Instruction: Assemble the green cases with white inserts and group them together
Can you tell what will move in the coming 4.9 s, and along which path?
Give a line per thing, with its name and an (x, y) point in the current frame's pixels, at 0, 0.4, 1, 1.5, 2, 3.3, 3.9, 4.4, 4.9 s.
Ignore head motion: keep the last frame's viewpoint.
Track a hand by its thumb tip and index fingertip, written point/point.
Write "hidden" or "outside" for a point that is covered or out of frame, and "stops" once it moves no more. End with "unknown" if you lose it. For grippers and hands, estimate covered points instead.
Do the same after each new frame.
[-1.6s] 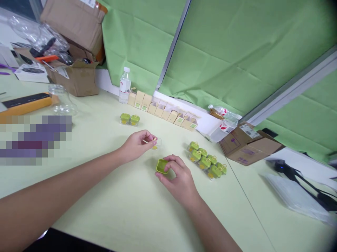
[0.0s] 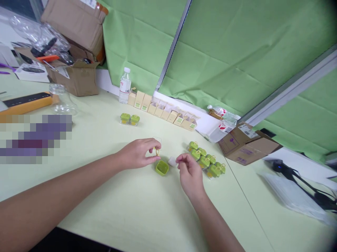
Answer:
small yellow loop: (157, 152) (160, 157) (151, 162) (152, 163) (150, 159) hidden hidden (162, 168) hidden
left hand: (158, 158)/(158, 152) (161, 162)/(160, 156) (156, 145)/(142, 142) (152, 160)/(144, 157) (152, 164)/(152, 165) (159, 172)/(169, 161) (156, 176)/(169, 166) (155, 173)/(167, 163) (160, 169)/(172, 161)
right hand: (180, 163)/(179, 163) (174, 160)/(189, 173) (183, 153)/(188, 157) (181, 157)/(195, 169) (174, 160)/(185, 171) (169, 167)/(163, 165) (168, 172)/(162, 177) (167, 172)/(159, 167) (169, 161)/(167, 160)

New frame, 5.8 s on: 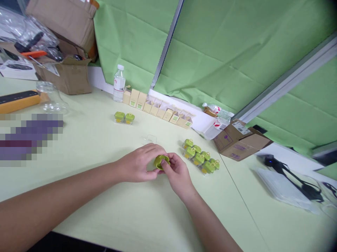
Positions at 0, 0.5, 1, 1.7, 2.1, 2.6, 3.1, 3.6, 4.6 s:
green case lid: (162, 162) (163, 164) (162, 164) (157, 170) (157, 167) (150, 151) (151, 156) (152, 157) (154, 160)
left hand: (156, 168)/(168, 160) (158, 170)/(169, 161) (156, 167)/(169, 159) (160, 172)/(172, 159) (159, 167)/(170, 158) (153, 154)/(156, 148) (153, 161)/(157, 152) (154, 162)/(157, 153) (157, 169)/(156, 162)
right hand: (161, 159)/(163, 160) (161, 160)/(164, 160) (161, 161)/(163, 159) (155, 167)/(157, 167) (158, 168)/(155, 164) (167, 162)/(166, 156) (165, 162)/(168, 150) (165, 163)/(170, 149) (161, 164)/(160, 152)

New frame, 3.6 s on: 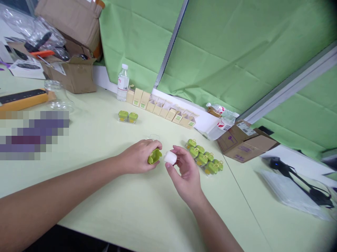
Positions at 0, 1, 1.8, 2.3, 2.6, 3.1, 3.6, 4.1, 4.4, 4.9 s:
green case lid: (155, 156) (157, 159) (161, 153) (161, 154) (162, 155) (160, 151) stops
small yellow loop: hidden (150, 159) (154, 151) (155, 152) (155, 153) (153, 149) stops
white insert: (171, 158) (165, 158) (168, 156) (167, 157) (167, 159) (164, 156) stops
left hand: (157, 161)/(160, 152) (160, 169)/(159, 161) (164, 159)/(166, 154) (165, 157)/(168, 157) (165, 159)/(169, 159) (162, 155)/(170, 150) (162, 156)/(170, 152) (162, 155)/(169, 154) stops
right hand: (168, 163)/(174, 149) (164, 163)/(164, 152) (166, 162)/(169, 155) (166, 162)/(167, 155) (165, 163)/(168, 158) (176, 154)/(180, 153) (175, 157)/(178, 150) (171, 160)/(173, 153) (169, 161)/(170, 156) (171, 160)/(172, 158)

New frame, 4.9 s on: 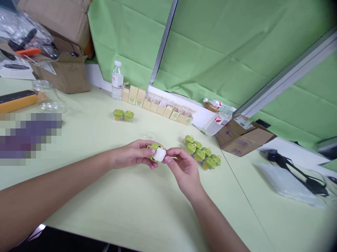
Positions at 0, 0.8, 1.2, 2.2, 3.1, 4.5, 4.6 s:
left hand: (156, 151)/(165, 152) (158, 153)/(166, 152) (158, 155)/(166, 151) (162, 157)/(168, 151) (160, 152)/(166, 149) (161, 160)/(167, 155) (162, 160)/(167, 154)
right hand: (167, 157)/(168, 155) (169, 156)/(169, 159) (167, 157)/(166, 161) (170, 159)/(170, 163) (178, 160)/(178, 165) (164, 162)/(168, 159) (164, 162)/(167, 159)

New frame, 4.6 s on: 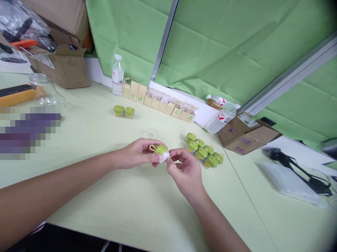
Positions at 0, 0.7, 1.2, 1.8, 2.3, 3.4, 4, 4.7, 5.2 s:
green case lid: (161, 150) (161, 150) (160, 151) (161, 148) (150, 135) (153, 144) (146, 135) (130, 121) (131, 123)
small yellow loop: (153, 148) (153, 148) (153, 148) (153, 146) hidden (155, 142) (147, 134) hidden hidden
clear case base: (151, 134) (151, 134) (151, 134) (151, 134) (151, 134) (152, 150) (145, 141) hidden hidden
left hand: (163, 158)/(169, 152) (163, 156)/(170, 153) (160, 153)/(171, 153) (163, 155)/(169, 149) (153, 143)/(154, 127) (157, 153)/(157, 143) (148, 139)/(149, 135) (134, 124)/(136, 119) (133, 128)/(137, 120)
right hand: (166, 160)/(169, 157) (166, 160)/(169, 157) (166, 159)/(169, 159) (174, 153)/(171, 156) (175, 151)/(172, 154) (170, 152)/(168, 155) (169, 153)/(167, 156) (168, 154)/(166, 158) (178, 147)/(182, 141)

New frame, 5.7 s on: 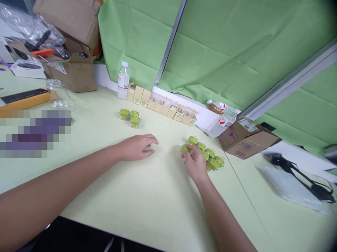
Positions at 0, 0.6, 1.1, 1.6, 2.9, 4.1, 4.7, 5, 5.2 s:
green case lid: (186, 148) (163, 151) (184, 145) (172, 152) (164, 156) (161, 150) (164, 160) stops
clear case base: (184, 153) (157, 151) (146, 136) stops
white insert: hidden hidden (183, 150) (168, 156) (170, 158) hidden hidden hidden hidden
left hand: (153, 151)/(158, 144) (159, 162)/(166, 150) (150, 141)/(150, 131) (161, 158)/(178, 150) (162, 164)/(178, 158) (167, 159)/(169, 146) (166, 165)/(174, 152) (164, 166)/(172, 154) (163, 166)/(171, 156)
right hand: (183, 150)/(182, 146) (175, 155)/(168, 151) (188, 146)/(188, 146) (169, 154)/(169, 148) (165, 161)/(163, 156) (169, 161)/(166, 149) (170, 160)/(161, 163) (170, 160)/(162, 164) (170, 161)/(163, 166)

